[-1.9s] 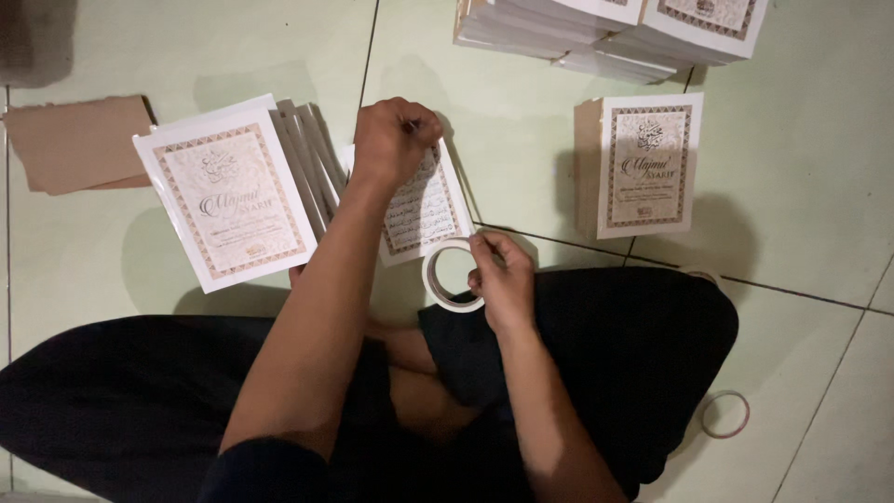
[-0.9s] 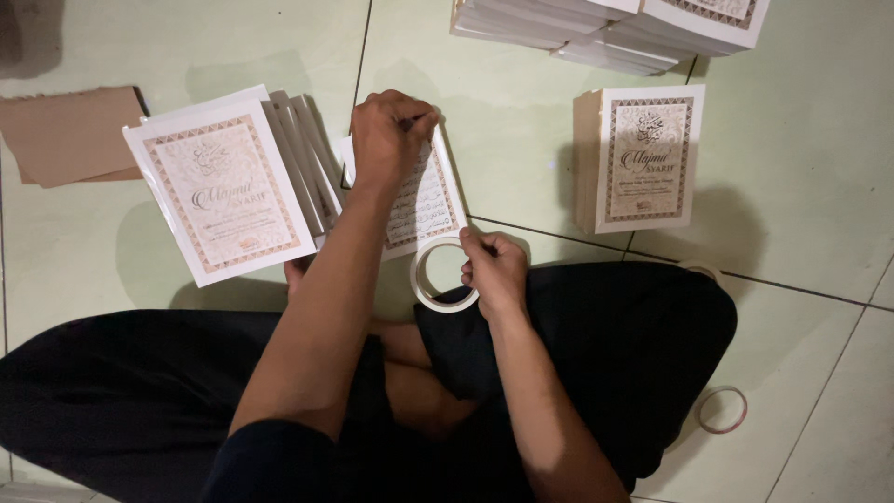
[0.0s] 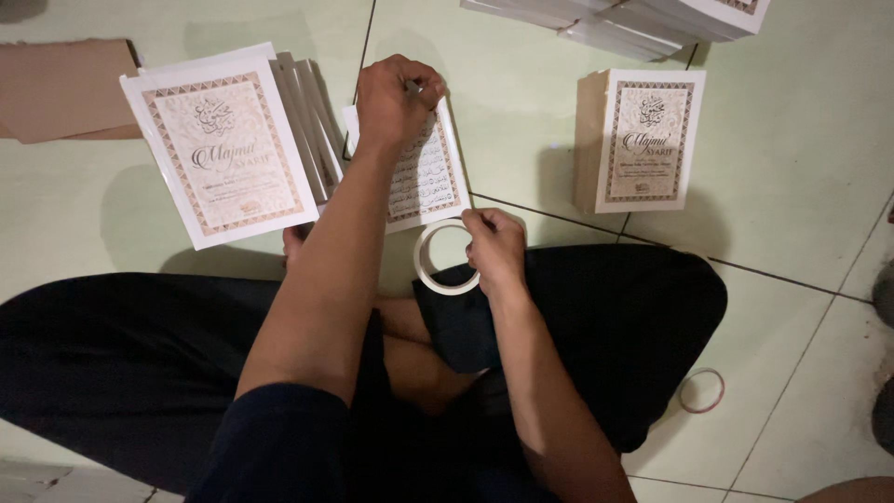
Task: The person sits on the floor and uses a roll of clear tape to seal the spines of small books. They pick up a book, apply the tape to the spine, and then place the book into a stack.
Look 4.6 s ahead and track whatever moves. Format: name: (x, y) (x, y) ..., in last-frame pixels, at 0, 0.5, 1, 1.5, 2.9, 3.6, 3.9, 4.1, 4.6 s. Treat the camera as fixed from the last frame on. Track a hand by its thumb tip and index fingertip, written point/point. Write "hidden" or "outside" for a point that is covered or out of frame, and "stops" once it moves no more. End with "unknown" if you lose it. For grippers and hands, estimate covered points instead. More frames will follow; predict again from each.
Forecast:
white tape roll: (450, 257) (453, 256) (454, 254) (472, 250) (479, 257) (475, 262) (472, 256) (468, 258) (464, 261)
small white Majmu Syarif book: (416, 165) (416, 165) (416, 165) (416, 165) (408, 162) (397, 161) (395, 154) (398, 149) (392, 135)
left hand: (436, 85)/(440, 88) (428, 93)/(444, 92) (433, 86)/(448, 85) (420, 75)/(437, 77) (443, 219)/(444, 208) (459, 225)/(427, 190) (442, 225)/(418, 179) (449, 237)/(450, 143) (446, 181)/(436, 172)
right hand: (468, 211)/(463, 220) (468, 216)/(468, 215) (473, 220)/(470, 214) (488, 213)/(495, 212) (487, 212)/(485, 212) (503, 196)/(489, 217) (513, 200)/(495, 217) (514, 205)/(497, 219) (503, 212)/(491, 223)

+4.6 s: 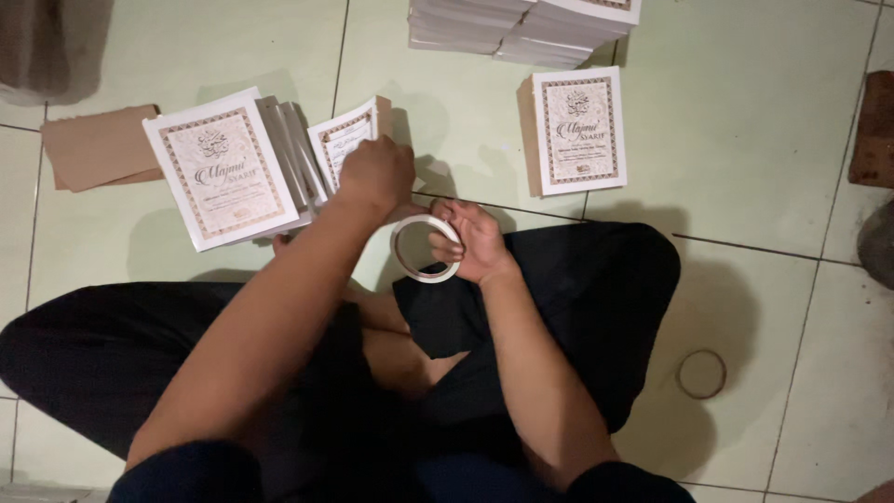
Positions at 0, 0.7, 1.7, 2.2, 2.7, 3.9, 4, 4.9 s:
white tape roll: (426, 249) (433, 240) (441, 249) (431, 242) (434, 242) (476, 231) (469, 234) (439, 230)
small white Majmu Syarif book: (353, 148) (525, 85) (586, 130) stops
small white Majmu Syarif book: (222, 169) (222, 169) (222, 169) (222, 169) (235, 161) (404, 168) (384, 156) (393, 161)
left hand: (406, 184)/(397, 177) (477, 138)/(498, 127) (537, 167)/(526, 134) (248, 212)/(180, 201) (215, 200)/(207, 196) (429, 231)/(430, 173) (417, 221)/(411, 157) (445, 242)/(435, 206)
right hand: (454, 201)/(446, 213) (447, 198)/(437, 205) (446, 203)/(450, 212) (435, 200)/(437, 214) (446, 200)/(457, 215) (491, 206)/(491, 207) (475, 213)/(477, 209) (440, 254)/(444, 188)

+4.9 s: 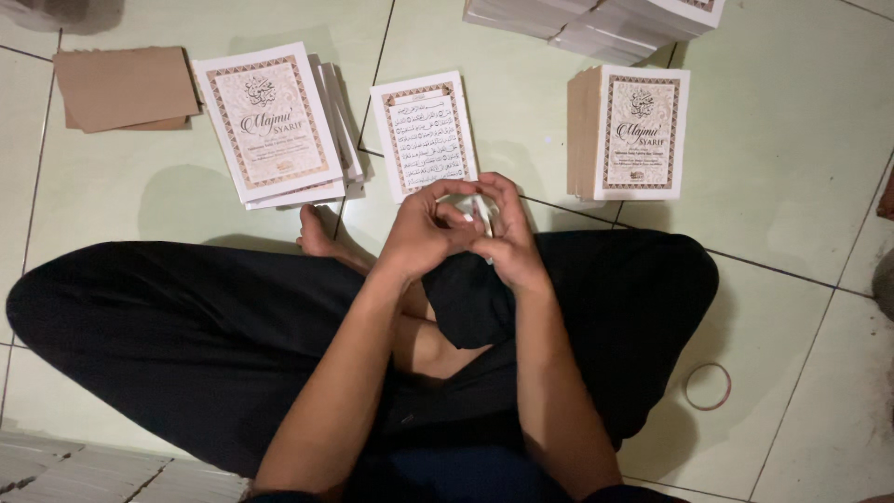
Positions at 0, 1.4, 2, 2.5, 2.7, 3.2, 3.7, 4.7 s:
white tape roll: (475, 219) (465, 236) (461, 234) (459, 234) (458, 233) (458, 232) (463, 231) (464, 227)
left hand: (480, 233)/(474, 193) (458, 71)/(461, 70) (456, 72)/(459, 73) (458, 72)/(458, 75) (457, 72)/(451, 67) (451, 73)/(455, 81) (450, 76)/(454, 81) (442, 87)/(442, 72)
right hand: (473, 245)/(484, 176) (478, 198)/(477, 203) (475, 197)/(476, 205) (474, 195)/(474, 204) (475, 193)/(475, 205) (477, 193)/(472, 200) (479, 194)/(478, 191) (478, 194)/(480, 191)

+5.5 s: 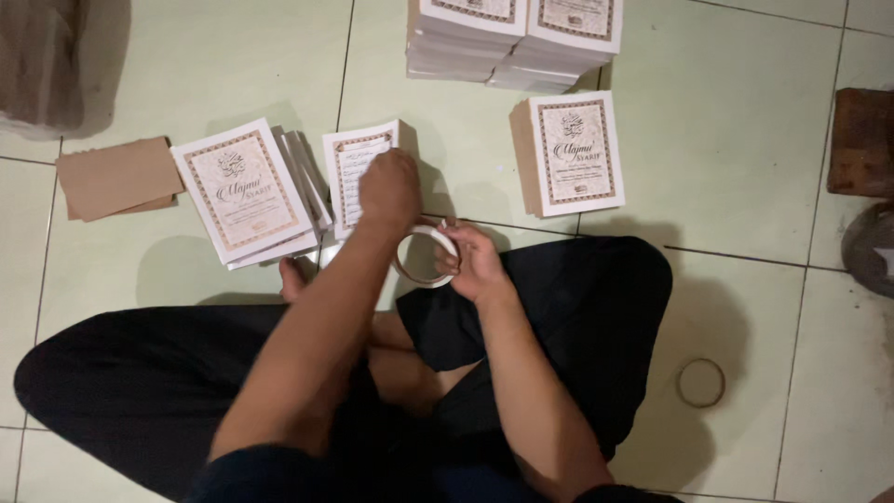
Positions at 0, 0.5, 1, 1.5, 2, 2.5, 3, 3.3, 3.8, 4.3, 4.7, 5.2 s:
white tape roll: (426, 256) (425, 258) (411, 260) (414, 260) (424, 260) (425, 261) (457, 244) (453, 240) (447, 253) (449, 258) (446, 254) (441, 261)
small white Majmu Syarif book: (365, 175) (388, 139) (565, 151) (575, 152) stops
small white Majmu Syarif book: (242, 189) (242, 189) (242, 189) (242, 189) (249, 186) (255, 139) (393, 166) (398, 179) stops
left hand: (401, 180)/(392, 173) (401, 146)/(379, 114) (557, 169)/(531, 159) (504, 172)/(484, 142) (262, 232)/(226, 236) (261, 191)/(229, 158) (418, 222)/(430, 189) (399, 254)/(407, 181) (425, 219)/(416, 193) (437, 230)/(444, 224) (434, 208)/(438, 207) (414, 127)/(421, 130)
right hand: (446, 232)/(449, 228) (436, 229)/(431, 232) (434, 231)/(425, 230) (455, 226)/(439, 224) (428, 227)/(425, 230) (433, 229)/(432, 231) (490, 222)/(481, 221) (482, 223)/(478, 218) (454, 243)/(449, 225) (443, 251)/(440, 229) (444, 237)/(449, 206) (450, 226)/(449, 226)

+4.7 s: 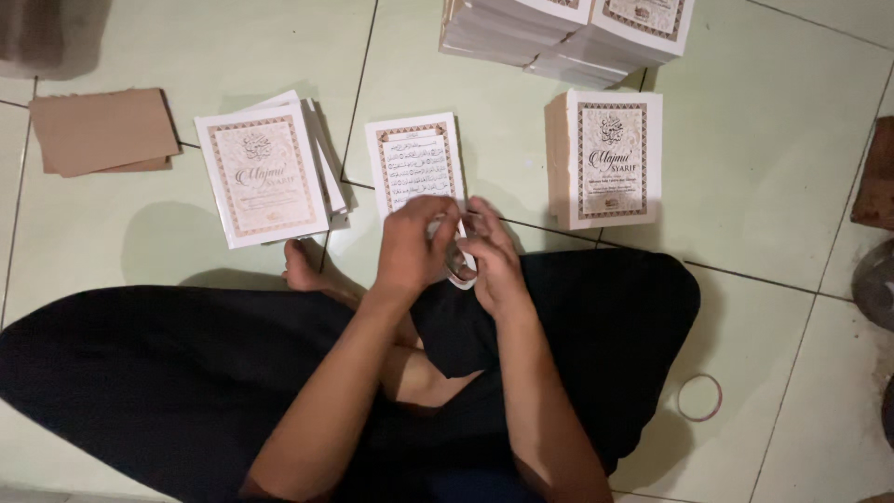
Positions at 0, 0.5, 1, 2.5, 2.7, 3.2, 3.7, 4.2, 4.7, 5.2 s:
white tape roll: (461, 257) (452, 258) (444, 259) (440, 261) (441, 262) (441, 261) (443, 263) (453, 262) (458, 260) (464, 258)
left hand: (455, 209)/(459, 209) (440, 110)/(447, 114) (454, 111)/(456, 110) (449, 112)/(448, 110) (448, 115)/(446, 103) (446, 113)/(450, 116) (447, 113)/(450, 114) (446, 112)/(449, 115) (446, 121)/(435, 96) (448, 152)/(437, 138)
right hand: (459, 236)/(468, 202) (466, 222)/(464, 221) (464, 220)/(458, 230) (463, 224)/(458, 233) (463, 223)/(457, 233) (464, 230)/(457, 234) (464, 232)/(462, 235) (472, 231)/(466, 234) (471, 228)/(480, 226) (467, 227)/(470, 223)

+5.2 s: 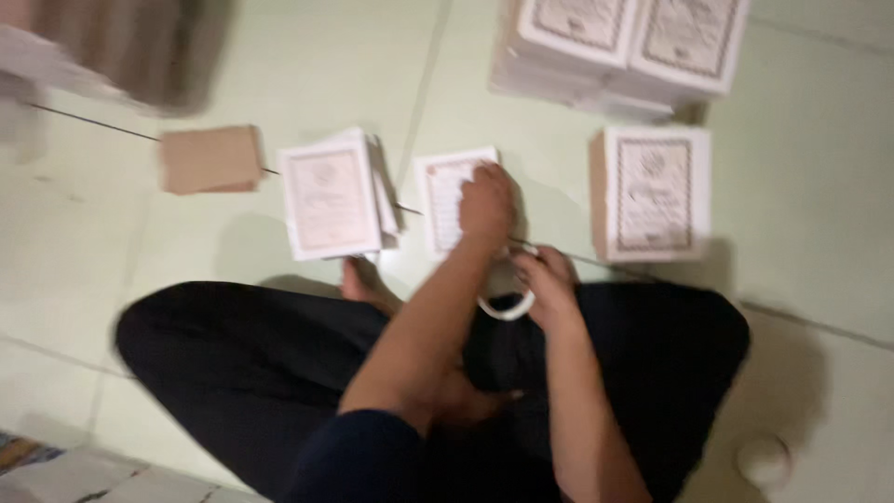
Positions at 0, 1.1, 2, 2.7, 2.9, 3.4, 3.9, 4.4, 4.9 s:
white tape roll: (506, 286) (491, 298) (490, 271) (490, 283) (495, 285) (532, 273) (515, 274) (501, 272) (509, 272)
small white Majmu Syarif book: (460, 203) (484, 142) (655, 205) (651, 199) stops
small white Majmu Syarif book: (330, 198) (330, 198) (330, 198) (342, 198) (347, 186) (471, 186) (451, 202) stops
left hand: (497, 187)/(487, 175) (488, 154)/(502, 132) (630, 219)/(613, 141) (338, 221)/(301, 214) (333, 209)/(314, 186) (499, 234)/(498, 206) (479, 243)/(469, 196) (503, 262)/(501, 234) (508, 265)/(509, 243)
right hand: (510, 257)/(514, 254) (502, 258)/(511, 260) (525, 251)/(513, 243) (495, 248)/(504, 249) (501, 249)/(509, 250) (562, 252)/(567, 254) (525, 258)/(529, 246) (492, 279)/(494, 246) (500, 281)/(523, 239)

